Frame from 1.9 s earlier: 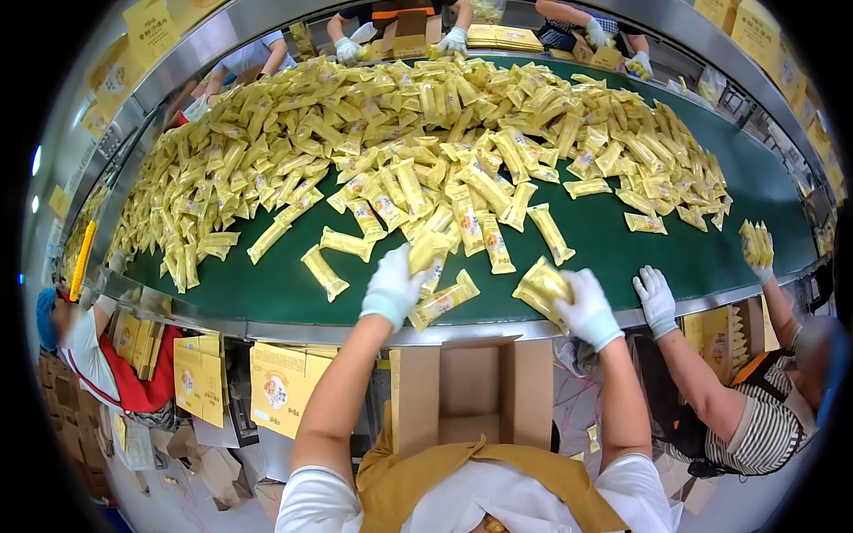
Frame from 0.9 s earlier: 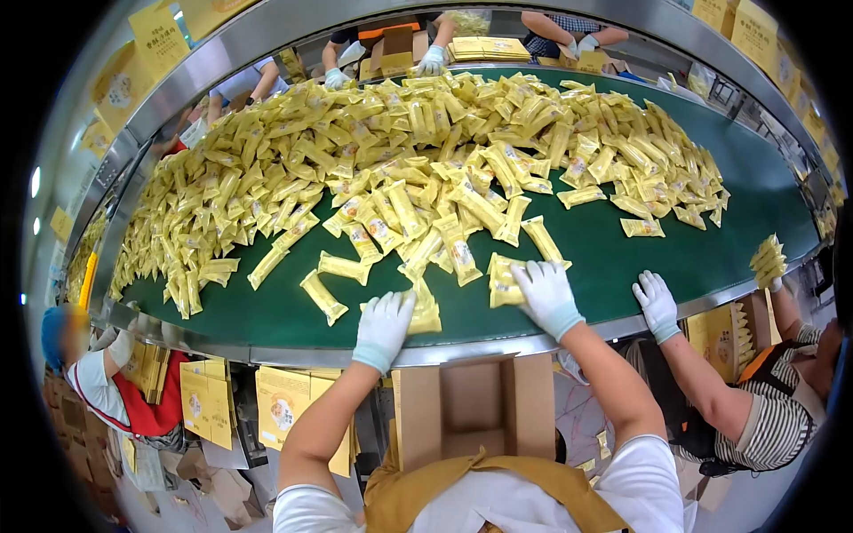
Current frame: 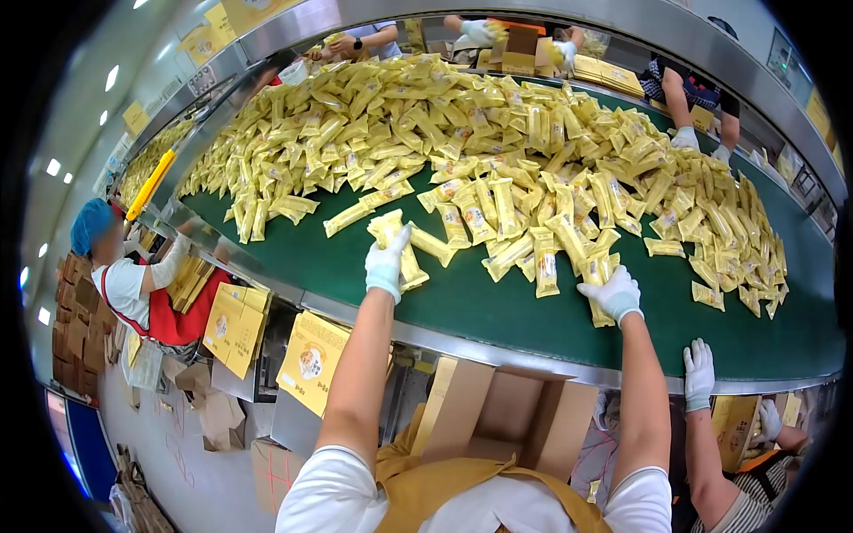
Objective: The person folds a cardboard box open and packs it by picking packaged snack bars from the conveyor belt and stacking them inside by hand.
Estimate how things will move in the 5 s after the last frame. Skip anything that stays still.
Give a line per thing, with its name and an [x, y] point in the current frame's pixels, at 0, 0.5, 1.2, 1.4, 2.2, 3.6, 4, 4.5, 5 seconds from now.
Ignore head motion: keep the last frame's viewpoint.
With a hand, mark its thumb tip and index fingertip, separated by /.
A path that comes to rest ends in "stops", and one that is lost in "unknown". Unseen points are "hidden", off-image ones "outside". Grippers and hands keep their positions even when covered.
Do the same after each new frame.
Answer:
bunch of yellow snack bars: [397, 249] [457, 301] [415, 309] [445, 368] [529, 411] [512, 398] stops
bunch of yellow snack bars: [598, 284] [603, 322] [606, 372] [554, 410] hidden [497, 438] stops
bunch of yellow snack bars: hidden hidden hidden hidden hidden [508, 266] [482, 305] [501, 294] [545, 281]
bunch of yellow snack bars: hidden hidden hidden hidden hidden [555, 278] [598, 317] [625, 319] [604, 301]
left hand: [409, 228]/[399, 237] [462, 334]/[448, 280] [423, 317]/[423, 280] [422, 394]/[466, 306] [518, 411]/[543, 384] [512, 283]/[518, 248] [475, 328]/[492, 300] [489, 312]/[496, 282] [541, 302]/[528, 282]
right hand: [580, 290]/[616, 274] [592, 349]/[621, 314] [580, 419]/[630, 332] [541, 462]/[564, 363] [477, 476]/[488, 446] [545, 292]/[548, 249] [592, 354]/[594, 314] [627, 335]/[643, 316] [592, 301]/[615, 300]

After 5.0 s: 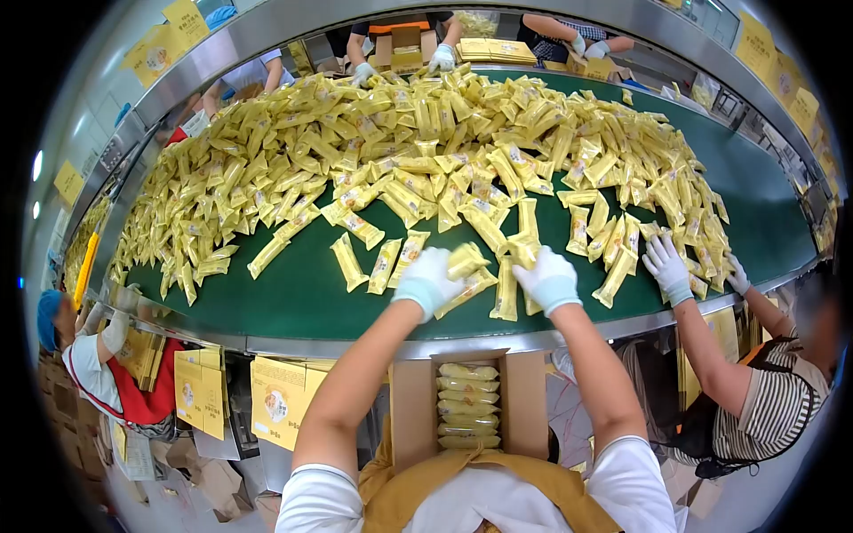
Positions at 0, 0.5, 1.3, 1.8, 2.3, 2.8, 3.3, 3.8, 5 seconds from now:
bunch of yellow snack bars: [461, 264] [432, 287] [409, 255] [440, 281] [402, 276] [448, 371] [484, 386] [471, 383] [467, 382]
bunch of yellow snack bars: [526, 266] [524, 280] [517, 225] [529, 286] [538, 289] [451, 440] [456, 451] [470, 430] [470, 430]
left hand: [462, 284]/[445, 269] [424, 298]/[423, 276] [430, 259]/[411, 244] [448, 313]/[424, 246] [422, 312]/[376, 257] [457, 440]/[449, 333] [481, 405]/[487, 359] [465, 425]/[464, 392] [394, 303]/[381, 271]
right hand: [514, 270]/[539, 262] [538, 287]/[534, 267] [500, 212]/[518, 220] [532, 316]/[537, 271] [530, 328]/[557, 260] [473, 452]/[446, 412] [469, 469]/[464, 427] [491, 428]/[479, 412] [533, 328]/[530, 282]

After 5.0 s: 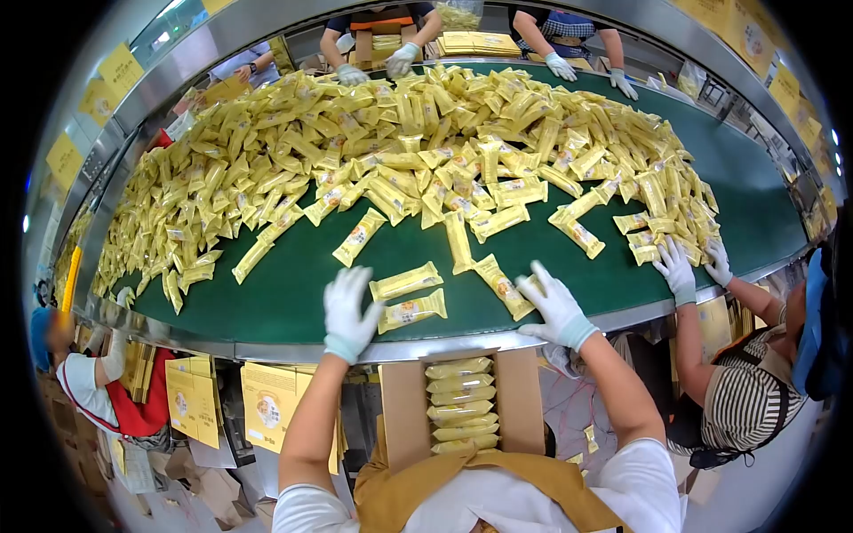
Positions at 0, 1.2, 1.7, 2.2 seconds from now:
bunch of yellow snack bars: [504, 286] [430, 284] [389, 280] [400, 300]
left hand: [382, 304]/[367, 272] [336, 313]/[326, 307] stops
right hand: [524, 324]/[520, 278] [450, 291]/[445, 271] [411, 306]/[404, 258] [424, 326]/[409, 279]

